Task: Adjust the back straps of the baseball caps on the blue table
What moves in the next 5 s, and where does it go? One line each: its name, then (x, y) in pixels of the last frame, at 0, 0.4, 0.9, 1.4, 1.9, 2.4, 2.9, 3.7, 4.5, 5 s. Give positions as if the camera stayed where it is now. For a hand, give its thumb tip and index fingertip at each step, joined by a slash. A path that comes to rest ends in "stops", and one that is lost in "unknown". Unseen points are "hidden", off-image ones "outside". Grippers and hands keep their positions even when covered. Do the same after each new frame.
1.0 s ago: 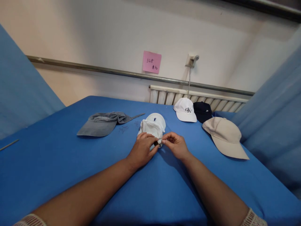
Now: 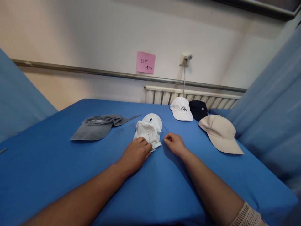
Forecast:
left hand: (152, 153)/(151, 152) (150, 143)/(149, 139) (152, 146)/(153, 142) (152, 148)/(153, 144) (149, 145)/(151, 140) (149, 146)/(151, 139) (149, 144)/(148, 144) (158, 158)/(164, 152) (151, 145)/(153, 138) (151, 145)/(152, 143)
right hand: (165, 140)/(164, 141) (159, 143)/(157, 135) (153, 147)/(152, 143) (155, 147)/(153, 146) (157, 141)/(158, 149) (161, 141)/(162, 147) (167, 139)/(164, 138) (162, 140)/(163, 139) (154, 144)/(152, 141) (153, 145)/(149, 138)

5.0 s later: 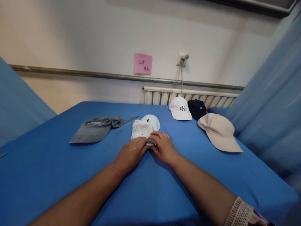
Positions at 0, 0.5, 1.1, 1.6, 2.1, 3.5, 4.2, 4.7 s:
pale blue baseball cap with navy logo: (145, 129) (145, 129) (145, 130) (146, 130) (146, 129) (145, 134) (141, 132) (140, 133)
left hand: (149, 146)/(150, 144) (151, 149)/(152, 145) (151, 148)/(150, 146) (149, 148)/(150, 147) (149, 146)/(150, 145) (148, 146)/(149, 148) (143, 154)/(147, 153) (147, 146)/(144, 145)
right hand: (152, 146)/(148, 139) (156, 143)/(152, 143) (154, 144)/(153, 146) (156, 145)/(154, 146) (162, 139)/(160, 134) (152, 146)/(153, 151) (150, 152)/(146, 153) (151, 149)/(145, 149)

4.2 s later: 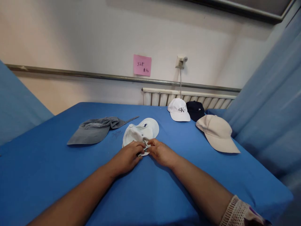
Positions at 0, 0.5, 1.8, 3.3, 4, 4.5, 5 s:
left hand: (142, 155)/(146, 155) (146, 148)/(143, 147) (144, 148)/(139, 152) (145, 147)/(146, 149) (145, 146)/(146, 148) (146, 150)/(147, 149) (147, 149)/(145, 147)
right hand: (149, 153)/(145, 154) (150, 150)/(144, 150) (147, 156)/(140, 154) (149, 149)/(147, 148) (148, 146)/(148, 147) stops

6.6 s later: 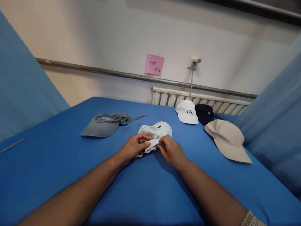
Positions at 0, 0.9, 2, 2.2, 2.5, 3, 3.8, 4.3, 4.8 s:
pale blue baseball cap with navy logo: (153, 134) (154, 133) (159, 141) (159, 141) (158, 142) (160, 144) (158, 141) (159, 144) (164, 151)
left hand: (153, 144)/(151, 141) (151, 145)/(151, 140) (150, 147)/(154, 145) (145, 137)/(146, 135) (149, 142)/(145, 143) (148, 140)/(149, 140) (141, 134)/(139, 135) (145, 136)/(144, 135) (153, 150)/(154, 148)
right hand: (160, 145)/(159, 144) (161, 148)/(158, 142) (179, 146)/(173, 146) (173, 141)/(171, 140) (164, 145)/(167, 146) (175, 136)/(174, 137) (174, 137)/(172, 138) (172, 139)/(171, 141) (174, 141)/(173, 142)

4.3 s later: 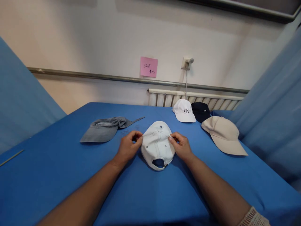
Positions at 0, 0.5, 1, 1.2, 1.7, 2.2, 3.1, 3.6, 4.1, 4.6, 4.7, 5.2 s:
pale blue baseball cap with navy logo: (158, 145) (163, 151) (164, 152) (164, 151) (156, 152) (152, 156) (157, 155) (154, 153) (158, 152) (157, 153) (157, 153) (157, 150)
left hand: (144, 138)/(143, 138) (153, 151)/(154, 149) (155, 154)/(156, 156) (150, 149)/(151, 151) (143, 136)/(141, 137) (141, 136)/(139, 133) (150, 144)/(152, 140) (146, 139)/(146, 135) (141, 133)/(140, 130) (136, 141)/(137, 135) (140, 146)/(144, 137) (138, 136)/(135, 136)
right hand: (170, 139)/(169, 141) (173, 140)/(172, 141) (173, 140)/(172, 140) (174, 138)/(173, 139) (173, 146)/(171, 147) (165, 148)/(163, 146) (167, 140)/(166, 139) (169, 143)/(170, 143) (168, 148)/(172, 150) (167, 144)/(170, 147) (167, 144)/(170, 148) (169, 140)/(170, 142)

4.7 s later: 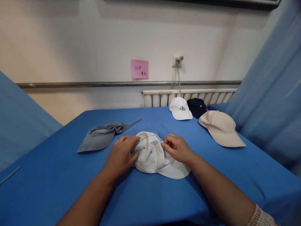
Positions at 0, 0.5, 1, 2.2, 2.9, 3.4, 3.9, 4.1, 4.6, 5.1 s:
left hand: (137, 150)/(141, 141) (134, 140)/(132, 141) (132, 140)/(130, 140) (141, 135)/(142, 136) (147, 124)/(149, 124) (156, 132)/(155, 125) (156, 130)/(156, 127) (154, 129)/(152, 127) (154, 131)/(153, 129) (150, 129)/(148, 127)
right hand: (164, 145)/(167, 148) (166, 140)/(167, 142) (167, 141)/(168, 143) (165, 141)/(165, 143) (163, 145)/(164, 147) (166, 136)/(166, 139) (159, 138)/(157, 131) (159, 141)/(158, 134) (157, 146)/(155, 143) (165, 135)/(163, 135)

